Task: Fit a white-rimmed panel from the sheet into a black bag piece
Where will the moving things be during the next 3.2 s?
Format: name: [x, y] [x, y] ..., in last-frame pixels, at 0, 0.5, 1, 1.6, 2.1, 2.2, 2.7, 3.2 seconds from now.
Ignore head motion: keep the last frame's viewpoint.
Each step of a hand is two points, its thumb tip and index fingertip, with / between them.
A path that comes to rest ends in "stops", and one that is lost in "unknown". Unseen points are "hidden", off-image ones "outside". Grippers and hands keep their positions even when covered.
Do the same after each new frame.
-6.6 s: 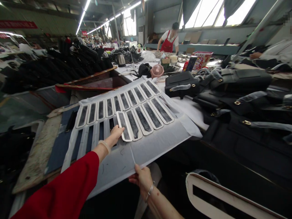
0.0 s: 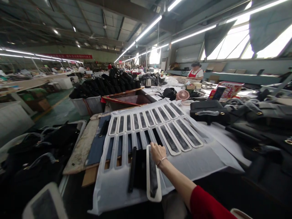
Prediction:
white-rimmed panel with black flap: hidden [155, 192] outside outside outside outside outside outside
black bag body with white-edged opening: [240, 215] [240, 215] [240, 215] [240, 215] [240, 215] [240, 215] outside outside
right hand: [148, 149]/[149, 147] outside/[168, 185] outside outside outside outside outside outside

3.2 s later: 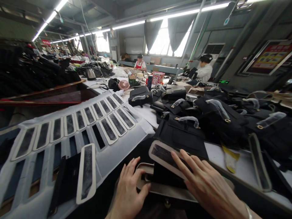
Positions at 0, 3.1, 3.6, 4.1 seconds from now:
white-rimmed panel with black flap: [170, 161] [170, 177] [166, 175] [167, 178]
black bag body with white-edged opening: [165, 195] [145, 196] [142, 194] [142, 197]
left hand: [143, 183]/[146, 172] [135, 166]/[147, 166] unknown
right hand: [191, 173]/[172, 154] [151, 186]/[142, 178] [147, 183]/[139, 176] [143, 183]/[139, 177]

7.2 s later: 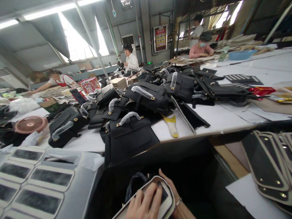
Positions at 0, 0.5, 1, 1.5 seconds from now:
white-rimmed panel with black flap: [146, 204] [145, 209] stops
black bag body with white-edged opening: [138, 190] [133, 196] [130, 199] outside

